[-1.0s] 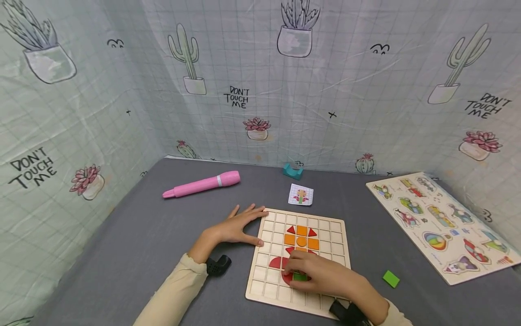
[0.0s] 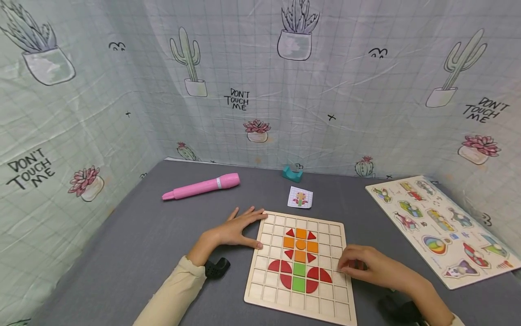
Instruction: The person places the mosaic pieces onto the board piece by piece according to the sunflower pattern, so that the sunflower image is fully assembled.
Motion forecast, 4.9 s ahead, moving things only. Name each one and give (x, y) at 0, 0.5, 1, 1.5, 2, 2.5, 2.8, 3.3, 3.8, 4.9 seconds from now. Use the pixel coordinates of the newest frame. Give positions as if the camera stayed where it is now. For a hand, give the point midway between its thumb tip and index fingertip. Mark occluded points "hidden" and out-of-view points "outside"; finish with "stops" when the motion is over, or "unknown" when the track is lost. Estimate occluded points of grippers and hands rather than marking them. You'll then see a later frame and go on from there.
green square mosaic tile: (391, 283) (391, 283) (389, 280) (379, 275) (380, 274) (369, 269) (357, 267) (333, 276) (314, 290) (299, 298)
right hand: (339, 274) (362, 275) (378, 285) (373, 281) (375, 279) (363, 273) (348, 272) (325, 284) (306, 300) (296, 310)

